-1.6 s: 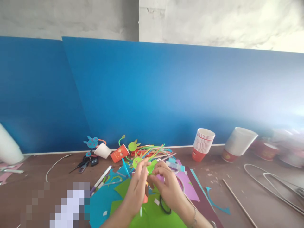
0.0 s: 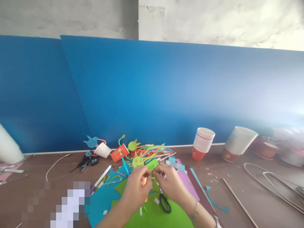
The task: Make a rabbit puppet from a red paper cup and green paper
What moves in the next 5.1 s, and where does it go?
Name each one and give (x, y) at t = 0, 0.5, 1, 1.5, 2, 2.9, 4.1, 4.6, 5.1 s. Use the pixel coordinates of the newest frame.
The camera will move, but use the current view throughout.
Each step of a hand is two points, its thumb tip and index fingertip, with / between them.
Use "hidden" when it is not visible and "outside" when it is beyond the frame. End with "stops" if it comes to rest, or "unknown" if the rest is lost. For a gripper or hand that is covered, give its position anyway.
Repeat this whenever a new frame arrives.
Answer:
red paper cup puppet with green rabbit face: (144, 189) (144, 189) (144, 189) (144, 189) (144, 189) (144, 189) (137, 180) (139, 182) (141, 183)
light blue glue tube: (175, 166) (171, 164) (165, 166) (161, 171) (162, 171) hidden hidden hidden hidden
small green paper circle: (151, 172) (147, 170) (144, 169) (147, 171) (147, 171) (151, 170) (161, 160) (159, 161) (159, 163)
left hand: (149, 176)/(149, 181) (147, 172)/(147, 176) (144, 171)/(145, 173) (145, 173)/(148, 176) (144, 175)/(148, 176) (145, 174)/(149, 176) (138, 181)/(121, 169) (142, 185)/(125, 169) (144, 187)/(127, 169)
right hand: (155, 172)/(153, 179) (175, 169)/(170, 165) (168, 167)/(162, 164) (166, 175)/(158, 171) (166, 173)/(159, 169) (160, 162)/(160, 173) (162, 157)/(164, 160) (159, 159)/(160, 163) (159, 161)/(161, 163)

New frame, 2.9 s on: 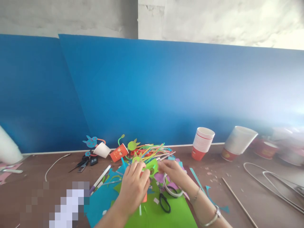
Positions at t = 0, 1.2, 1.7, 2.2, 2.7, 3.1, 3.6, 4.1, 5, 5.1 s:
red paper cup puppet with green rabbit face: (144, 193) (136, 180) (139, 182) (140, 183) (141, 184) (141, 184) (145, 188) (147, 190) (139, 183) (137, 181)
small green paper circle: (151, 170) (160, 160) (159, 161) (158, 162) (158, 163) (158, 164) (158, 166) (157, 166) (157, 161) (154, 158)
left hand: (145, 174)/(148, 176) (137, 181)/(121, 169) (141, 185)/(125, 169) (143, 187)/(126, 169) (144, 188)/(128, 170) (145, 188)/(127, 170) (148, 195)/(137, 174) (148, 197)/(138, 172) (143, 187)/(129, 170) (140, 184)/(127, 170)
right hand: (159, 162)/(160, 172) (161, 157)/(163, 160) (158, 159)/(160, 162) (158, 161)/(160, 163) (158, 162)/(159, 163) (158, 162)/(163, 155) (157, 166)/(160, 165) (156, 166)/(154, 161) (163, 157)/(158, 157) (163, 169)/(158, 172)

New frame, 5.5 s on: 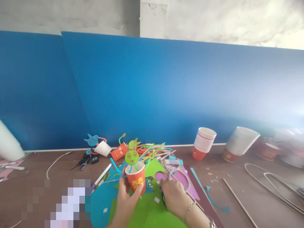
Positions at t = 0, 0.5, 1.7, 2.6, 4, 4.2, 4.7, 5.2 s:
red paper cup puppet with green rabbit face: (136, 179) (136, 178) (138, 180) (138, 180) (142, 182) (144, 184) (147, 187) (148, 188)
black-handled scissors: (163, 197) (172, 188) hidden (176, 171) (165, 195) stops
small green paper circle: (152, 155) (153, 156) (157, 161) (157, 162) (159, 162) (158, 165) (156, 165) (155, 163)
left hand: (139, 182)/(128, 168) (139, 183)/(132, 173) (139, 183)/(132, 171) (139, 183)/(131, 170) (143, 189)/(134, 172) (146, 192)/(137, 175) (147, 197)/(141, 180) (148, 198)/(142, 179)
right hand: (174, 201)/(164, 186) (182, 195)/(174, 190) unknown

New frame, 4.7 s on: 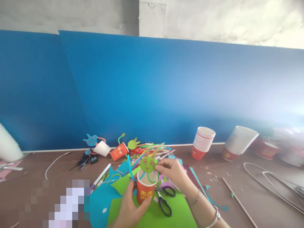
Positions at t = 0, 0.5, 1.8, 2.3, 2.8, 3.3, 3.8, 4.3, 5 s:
black-handled scissors: (163, 195) (163, 195) (163, 195) (163, 195) (163, 195) (163, 195) (163, 195) (163, 199) (171, 180)
small green paper circle: hidden hidden outside outside (139, 218) (154, 169) hidden hidden hidden
left hand: (146, 196)/(140, 179) (147, 197)/(141, 179) (128, 171)/(133, 167) (130, 172)/(123, 162) (132, 177)/(132, 171) (153, 169)/(152, 172) (144, 177)/(136, 187) unknown

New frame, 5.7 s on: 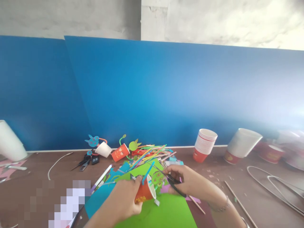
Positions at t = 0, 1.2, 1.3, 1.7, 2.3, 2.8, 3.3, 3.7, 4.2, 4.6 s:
black-handled scissors: (172, 180) (178, 167) (177, 169) (166, 206) (161, 210) stops
left hand: (139, 201)/(141, 181) (144, 198)/(143, 189) (147, 192)/(146, 183) (145, 194)/(131, 207) (146, 164)/(149, 158) (140, 175)/(145, 158) (156, 170)/(158, 159) (156, 173)/(162, 162) (154, 168)/(155, 172) (155, 168)/(156, 173)
right hand: (167, 191)/(164, 179) (171, 165)/(173, 163) (176, 168)/(177, 168) (168, 209)/(166, 202) (165, 217)/(157, 201) (179, 185)/(178, 186) (162, 166)/(158, 168) (161, 168)/(155, 162) (159, 168)/(154, 173) (157, 169)/(152, 174)

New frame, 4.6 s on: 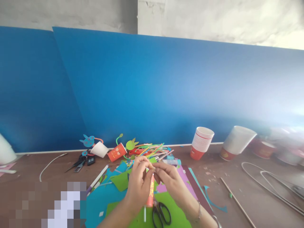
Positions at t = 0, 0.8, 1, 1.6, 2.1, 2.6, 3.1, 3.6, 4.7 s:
small green paper circle: hidden (153, 168) (152, 168) (149, 171) (146, 173) (153, 167) (153, 166) (153, 167) (152, 163)
left hand: (152, 168)/(154, 173) (146, 157)/(151, 165) (147, 158)/(153, 165) (138, 155)/(151, 154) (141, 156)/(150, 154) (154, 172)/(153, 176) (155, 171)/(152, 175) (155, 171)/(152, 177) (150, 169)/(151, 176)
right hand: (155, 168)/(149, 174) (156, 162)/(156, 166) (157, 165)/(157, 170) (150, 182)/(150, 187) (148, 179)/(150, 183) (155, 168)/(156, 169) (153, 165)/(155, 172) (154, 162)/(156, 170) (156, 169)/(153, 174)

